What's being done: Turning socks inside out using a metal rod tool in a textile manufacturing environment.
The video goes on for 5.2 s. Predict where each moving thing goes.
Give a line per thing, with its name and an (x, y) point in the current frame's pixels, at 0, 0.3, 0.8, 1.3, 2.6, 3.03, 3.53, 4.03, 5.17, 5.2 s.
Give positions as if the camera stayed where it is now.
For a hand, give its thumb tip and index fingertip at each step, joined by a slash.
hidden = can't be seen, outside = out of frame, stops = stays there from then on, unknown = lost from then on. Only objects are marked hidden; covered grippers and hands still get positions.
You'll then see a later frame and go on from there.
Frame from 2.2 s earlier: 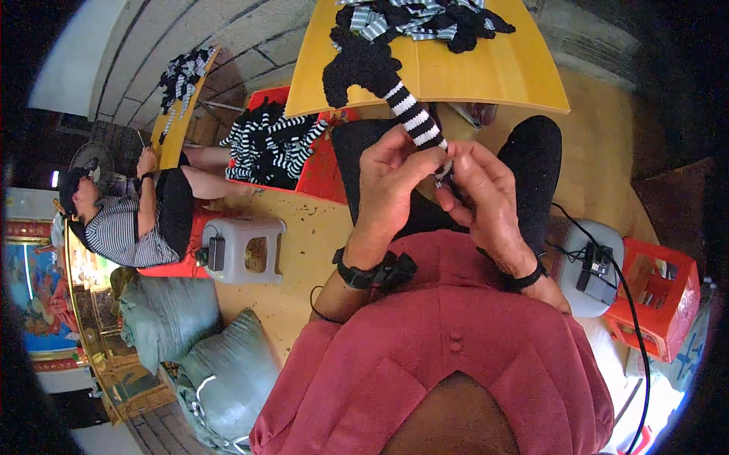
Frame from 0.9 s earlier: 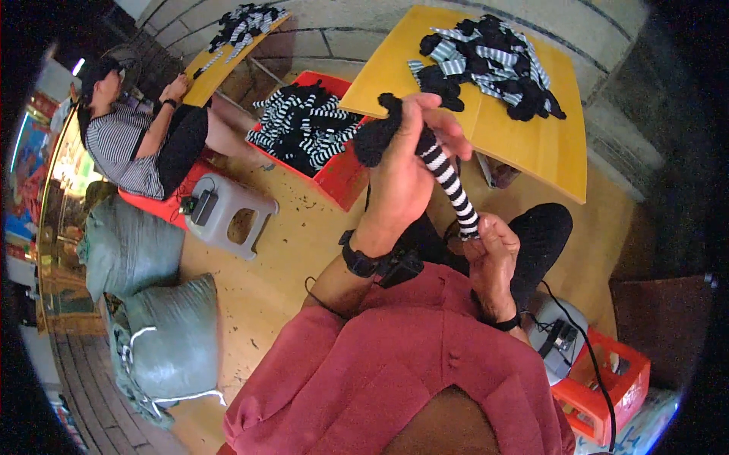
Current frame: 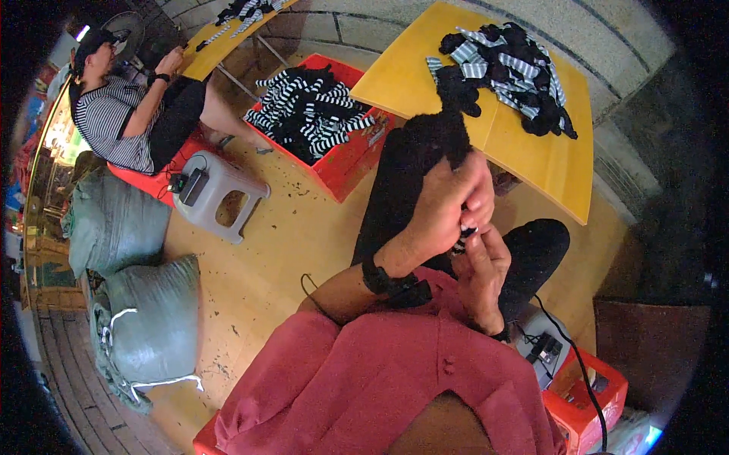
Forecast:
black-and-white striped sock: (453, 154) (412, 139) (427, 146) (488, 228) hidden hidden hidden hidden hidden hidden
thin dark metal rod: hidden (460, 236) (530, 131) (561, 148) (509, 175) (515, 184) (515, 168) (504, 134) (529, 138) (529, 138)
black-and-white striped sock: hidden hidden hidden hidden hidden hidden (480, 64) (486, 70) (527, 129) (529, 132)
left hand: (466, 152)/(475, 181) (415, 117)/(431, 139) (442, 147)/(451, 164) (461, 245)/(454, 263) (460, 111)/(456, 92) (447, 85)/(445, 79) (472, 37)/(463, 29) (472, 36)/(473, 35) (521, 88)/(527, 79) (522, 90)/(528, 82)
right hand: (472, 236)/(469, 222) (469, 245)/(462, 236) (516, 206)/(514, 200) (527, 185)/(519, 180) (491, 219)/(483, 227) (490, 223)/(480, 234) (498, 218)/(491, 224) (515, 163)/(517, 160) (535, 134)/(526, 126) (530, 140)/(520, 134)

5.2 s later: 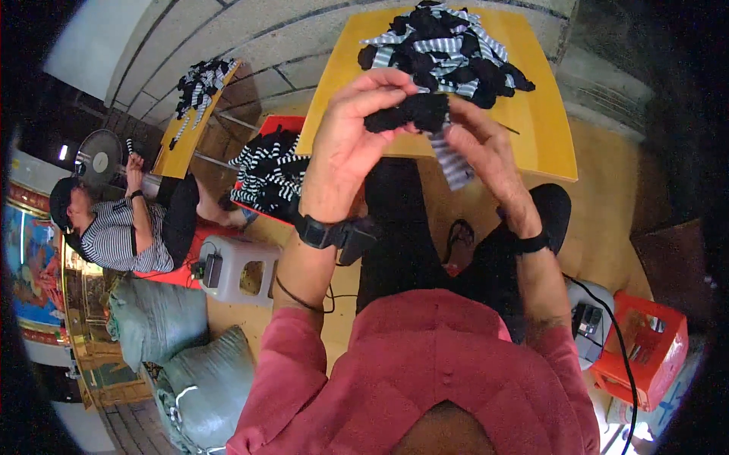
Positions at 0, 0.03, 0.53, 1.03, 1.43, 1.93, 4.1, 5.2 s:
black-and-white striped sock: (435, 127) (439, 130) (455, 199) (466, 226) (461, 239) (474, 251) (479, 250) (478, 247)
left hand: (397, 94)/(402, 79) (399, 96)/(404, 81) (395, 162)/(391, 142) (458, 256)/(450, 230) (456, 238)/(453, 222) (469, 251)/(467, 244) (469, 244)/(466, 234) (476, 256)/(470, 240)
right hand: (451, 126)/(445, 118) (447, 136)/(441, 131) (466, 220)/(452, 228) (484, 222)/(469, 210) (482, 241)/(482, 231) (482, 247)/(480, 243) (487, 251)/(487, 258) (486, 247)/(484, 250)

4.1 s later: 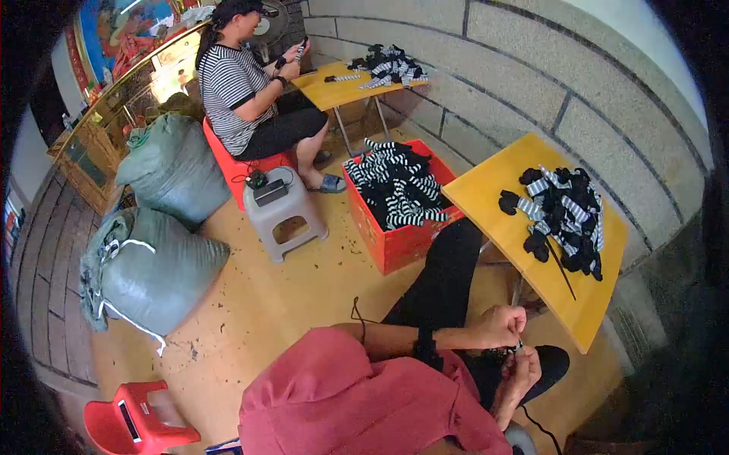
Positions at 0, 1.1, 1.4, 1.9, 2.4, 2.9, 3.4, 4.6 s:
left hand: (513, 339)/(517, 331) (512, 349)/(515, 337) (509, 353)/(513, 345) (515, 351)/(515, 344) (508, 356)/(513, 347) (511, 347)/(514, 338) stops
right hand: (523, 349)/(519, 354) (519, 349)/(515, 350) (523, 354)/(518, 358) (523, 351)/(517, 355) (516, 356)/(515, 359) (517, 352)/(517, 352) (522, 354)/(517, 354) (508, 354)/(508, 356)

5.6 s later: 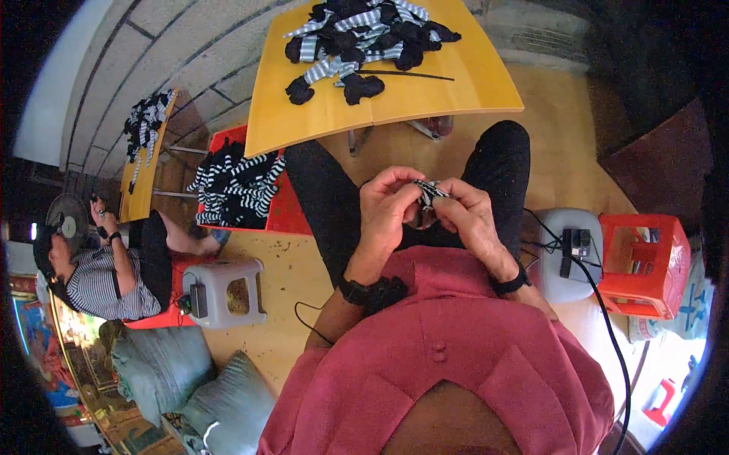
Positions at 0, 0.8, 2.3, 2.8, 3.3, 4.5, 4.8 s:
black-and-white striped sock: (427, 191) (437, 189) (427, 187) (414, 173) (425, 172) (417, 178) (421, 177)
left hand: (418, 185)/(418, 176) (434, 204)/(428, 196) (419, 195)/(415, 182) (407, 184)/(393, 169) (416, 189)/(406, 173) (414, 198)/(399, 168) (409, 192)/(405, 174)
right hand: (438, 201)/(433, 202) (450, 197)/(447, 199) (436, 196)/(441, 192) (433, 194)/(433, 181) (435, 187)/(429, 181) (432, 194)/(434, 188) (427, 201)/(432, 195)

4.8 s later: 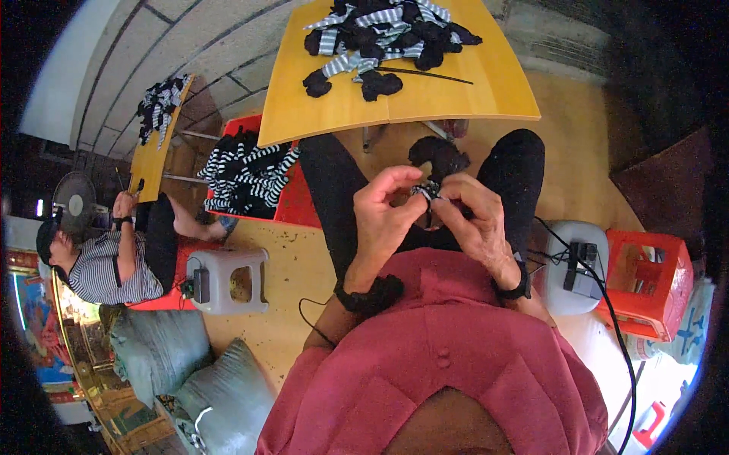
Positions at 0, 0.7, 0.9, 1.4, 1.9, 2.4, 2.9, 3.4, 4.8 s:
black-and-white striped sock: (433, 180) (426, 177) (430, 177) (439, 188) (426, 186) (427, 209) (431, 201) (440, 209) (414, 220)
left hand: (420, 194)/(418, 175) (413, 185)/(419, 169) (418, 193)/(423, 170) (441, 221)/(443, 198) (413, 186)/(411, 179) (426, 211)/(426, 199) (422, 198)/(419, 187) (425, 208)/(424, 196) (408, 189)/(406, 184)
right hand: (438, 204)/(444, 199) (445, 191)/(448, 185) (445, 188)/(452, 178) (457, 186)/(456, 179) (450, 189)/(451, 184) (452, 207)/(449, 193) (456, 197)/(456, 193) (463, 187)/(458, 181) (436, 192)/(432, 186)

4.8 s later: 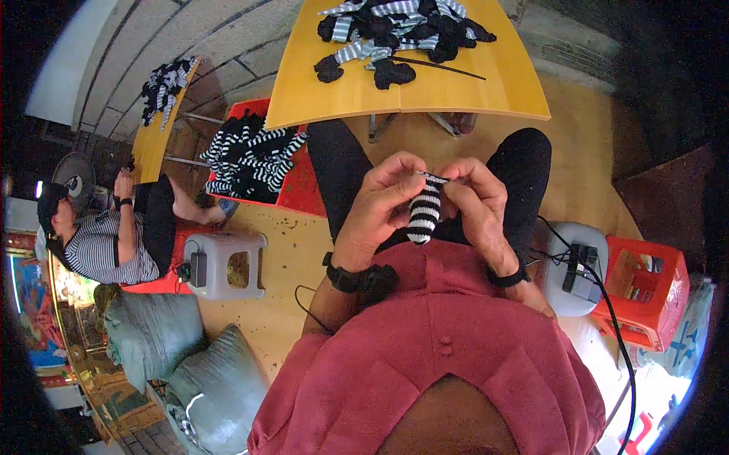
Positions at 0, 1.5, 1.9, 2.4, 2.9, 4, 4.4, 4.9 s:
thin dark metal rod: (441, 67) (441, 67) (424, 61) (447, 68) (403, 156) (433, 198) (430, 199) (436, 207)
black-and-white striped sock: (425, 208) (386, 161) (339, 134) (321, 123) (333, 124) (379, 163) (354, 158) (396, 149)
left hand: (420, 177)/(419, 171) (389, 159)/(376, 144) (333, 120)/(337, 116) (290, 100)/(309, 102) (296, 95)/(313, 100) (365, 112)/(386, 139) (295, 99)/(346, 124) (408, 147)/(430, 184)
right hand: (448, 182)/(444, 176) (421, 177)/(423, 162) (451, 71)/(452, 66) (468, 88)/(470, 83) (463, 191)/(455, 179) (454, 212)/(450, 206) (465, 216)/(460, 206) (458, 224)/(456, 218)

